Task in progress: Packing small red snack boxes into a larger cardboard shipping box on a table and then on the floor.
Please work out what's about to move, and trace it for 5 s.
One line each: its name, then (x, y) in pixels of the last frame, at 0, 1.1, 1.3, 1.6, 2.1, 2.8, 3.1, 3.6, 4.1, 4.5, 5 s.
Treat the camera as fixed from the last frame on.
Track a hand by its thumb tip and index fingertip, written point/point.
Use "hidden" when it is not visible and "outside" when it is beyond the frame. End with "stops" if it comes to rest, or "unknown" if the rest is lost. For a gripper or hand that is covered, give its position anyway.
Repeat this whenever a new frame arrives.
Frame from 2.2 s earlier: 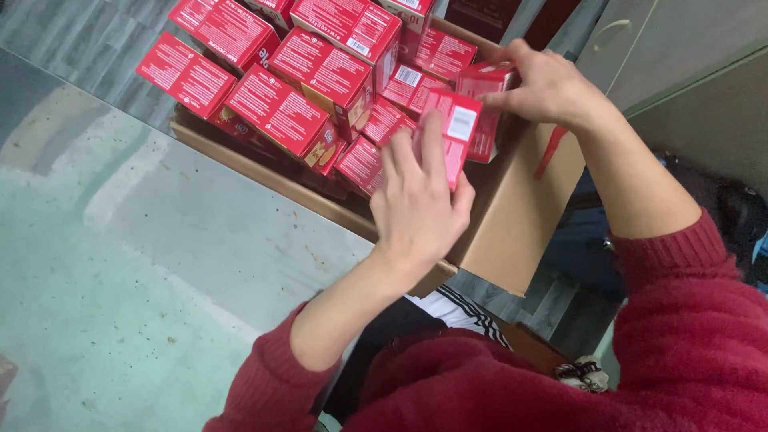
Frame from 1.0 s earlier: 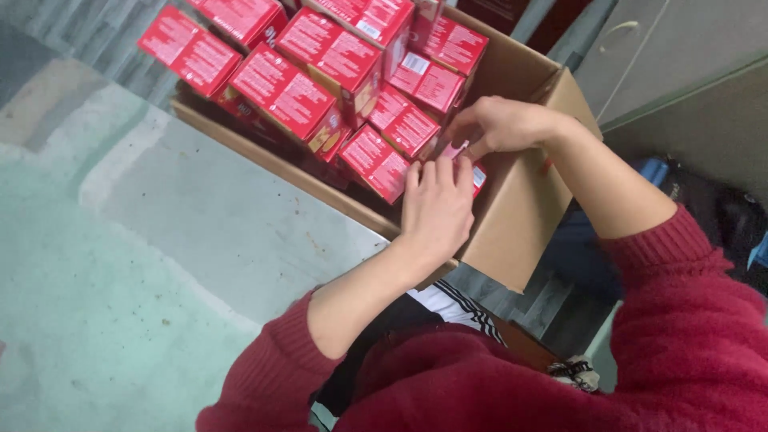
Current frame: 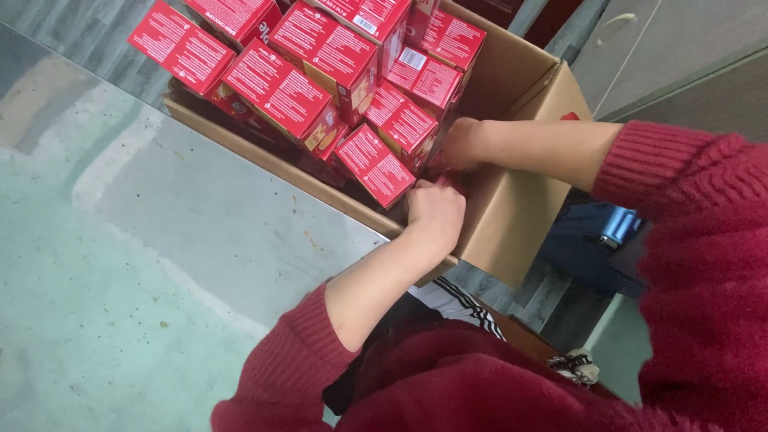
red snack box with barcode: (449, 179) hidden hidden hidden hidden hidden hidden hidden (424, 216) stops
red Cosy biscuit box: hidden outside outside outside outside outside outside outside (67, 337) (451, 108) (465, 141)
red Cosy biscuit box: hidden outside outside outside outside outside outside outside (253, 178) (517, 82) (506, 112)
left hand: (446, 202)/(443, 206) outside outside outside outside outside outside outside (205, 297)/(121, 182) (467, 142)/(423, 76) (497, 159)/(424, 69)
right hand: (450, 162)/(455, 165) (403, 181)/(357, 168) (225, 282)/(190, 262) outside outside outside outside outside (269, 212)/(246, 117) (520, 82)/(517, 26) (480, 99)/(500, 43)

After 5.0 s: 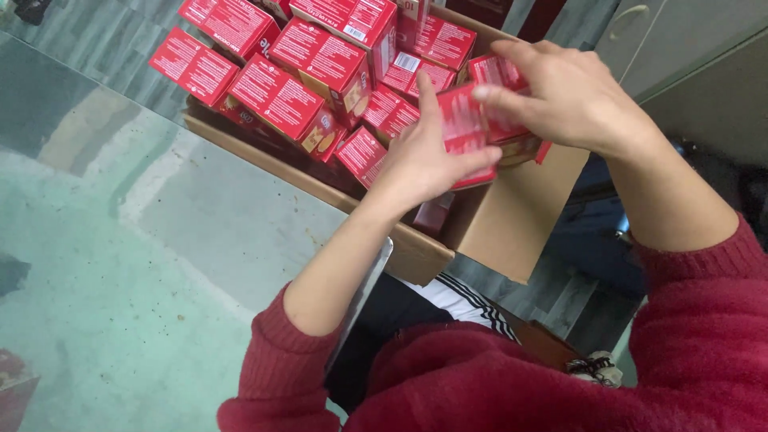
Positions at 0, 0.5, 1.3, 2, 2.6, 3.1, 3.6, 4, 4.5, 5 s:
red Cosy biscuit box: (463, 134) (465, 146) (441, 148) hidden hidden hidden hidden hidden hidden (422, 246)
red Cosy biscuit box: (506, 106) (501, 93) (477, 101) hidden hidden hidden hidden hidden hidden (468, 173)
red ChocoPie box: outside outside outside outside outside outside outside outside (15, 275) (447, 89)
red ChocoPie box: outside outside outside outside outside outside outside outside outside (337, 175)
left hand: (498, 152)/(423, 71) (496, 151)/(451, 104) (469, 169)/(469, 162) outside outside outside outside outside outside (364, 156)/(311, 117)
right hand: (478, 94)/(497, 40) (497, 148)/(499, 30) (463, 128)/(485, 75) (320, 210)/(285, 163) outside outside outside outside outside/(48, 240) (448, 66)/(447, 48)

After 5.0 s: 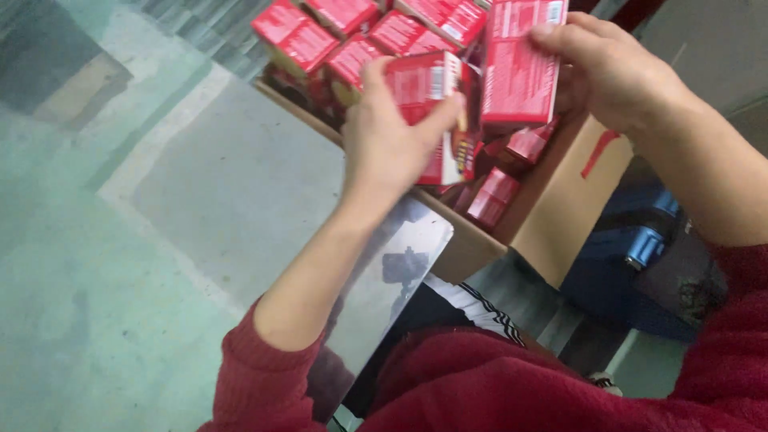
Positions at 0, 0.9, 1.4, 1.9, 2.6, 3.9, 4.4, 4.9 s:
red ChocoPie box: (522, 62) (510, 88) hidden hidden hidden (548, 99) stops
red ChocoPie box: (432, 114) (499, 152) (469, 187) stops
red ChocoPie box: outside outside outside outside (2, 267) (490, 8) (417, 49) (414, 70)
left hand: (457, 100)/(399, 68) (503, 199)/(484, 148) (131, 195)/(94, 169) unknown
right hand: (534, 37)/(521, 31) (521, 110)/(518, 92) unknown

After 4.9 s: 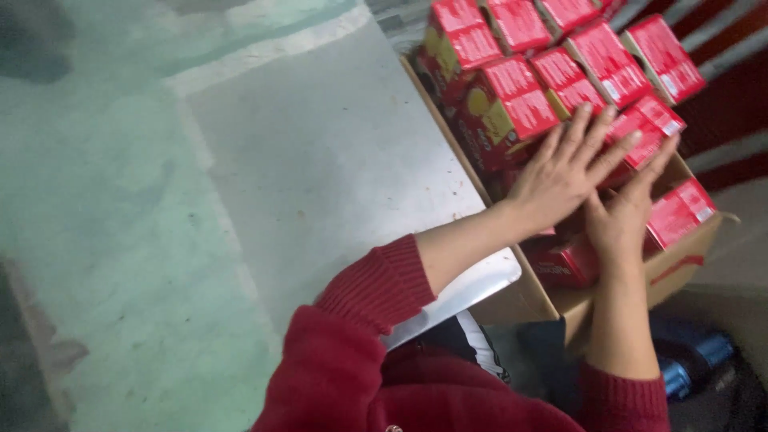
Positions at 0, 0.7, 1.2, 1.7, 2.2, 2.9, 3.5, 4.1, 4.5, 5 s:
red ChocoPie box: (641, 134) (627, 108) outside outside hidden hidden hidden hidden hidden hidden
left hand: (592, 172)/(632, 137) (624, 161)/(641, 140) (554, 186)/(581, 126) (361, 208)/(337, 143) outside outside outside outside outside outside
right hand: (581, 182)/(674, 141) (592, 171)/(648, 154) unknown

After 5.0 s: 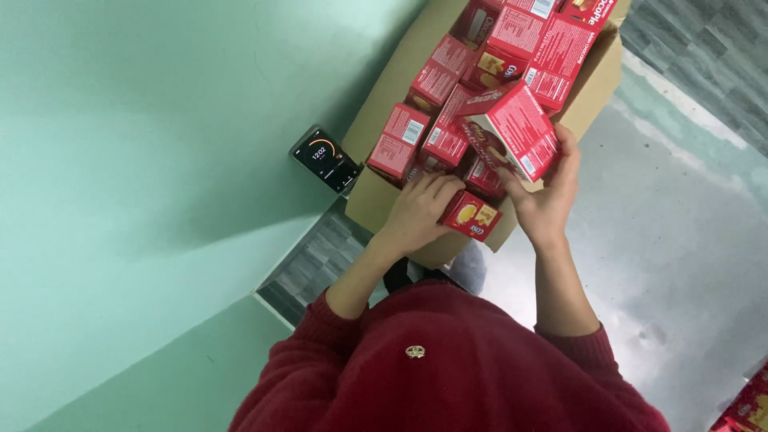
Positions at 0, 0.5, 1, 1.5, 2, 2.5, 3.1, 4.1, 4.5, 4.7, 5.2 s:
red ChocoPie box: (509, 132) (636, 184) (547, 227) (562, 229) (551, 223) (593, 236) (596, 241) (630, 230) (631, 229) (628, 228) (641, 235)
red Cosy Marie biscuit box: (470, 215) (496, 216) (558, 258) (572, 267) (532, 237) (554, 211) (562, 221) (595, 204) (595, 202) (593, 204) (587, 206)
left hand: (456, 231)/(462, 185) (491, 246)/(476, 188) (556, 282)/(552, 231) (564, 283)/(580, 244) (528, 258)/(522, 224) (550, 231)/(543, 203) (577, 216)/(566, 198) (570, 217)/(606, 181) (571, 216)/(606, 178) (572, 215)/(602, 180) (598, 224)/(632, 183)
right hand: (499, 169)/(563, 126) (608, 219)/(691, 209) (543, 246)/(580, 235) (571, 255)/(611, 233) (553, 249)/(583, 227) (582, 256)/(621, 252) (583, 260)/(621, 257) (620, 253)/(658, 238) (622, 250)/(658, 235) (618, 249)/(655, 234) (608, 209)/(660, 179)

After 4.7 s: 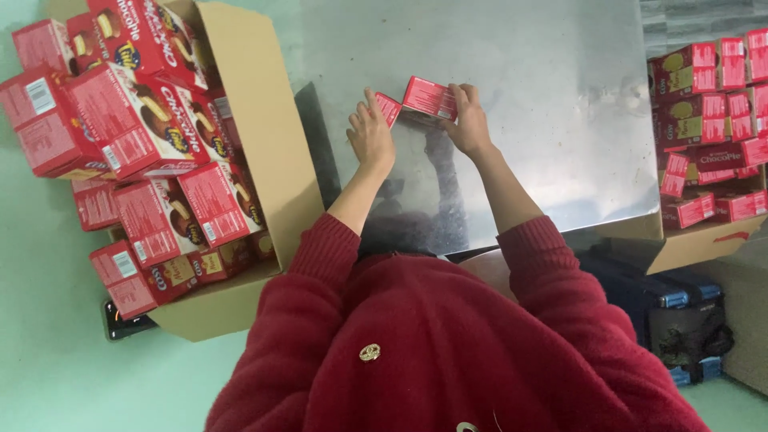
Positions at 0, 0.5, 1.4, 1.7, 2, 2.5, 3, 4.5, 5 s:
red ChocoPie box: (136, 122) (136, 122) (128, 130) (307, 140) (412, 158) (402, 186) (391, 179) (361, 200) hidden
red ChocoPie box: (221, 204) (221, 204) (221, 204) (221, 204) (221, 204) (221, 204) (221, 204) (211, 216) (379, 197)
left hand: (384, 134)/(366, 90) (362, 152)/(332, 108) (182, 156)/(116, 168) (317, 189)/(262, 170) (412, 202)/(379, 152) (408, 214)/(402, 195) (407, 210)/(390, 182) (220, 252)/(172, 237) (368, 230)/(356, 186)
right hand: (441, 124)/(450, 86) (356, 134)/(348, 82) (189, 198)/(175, 140) (324, 147)/(323, 116) (406, 158)/(435, 113) (384, 177)/(396, 153) (380, 176)/(381, 154) (236, 263)/(188, 181) (367, 251)/(394, 160)

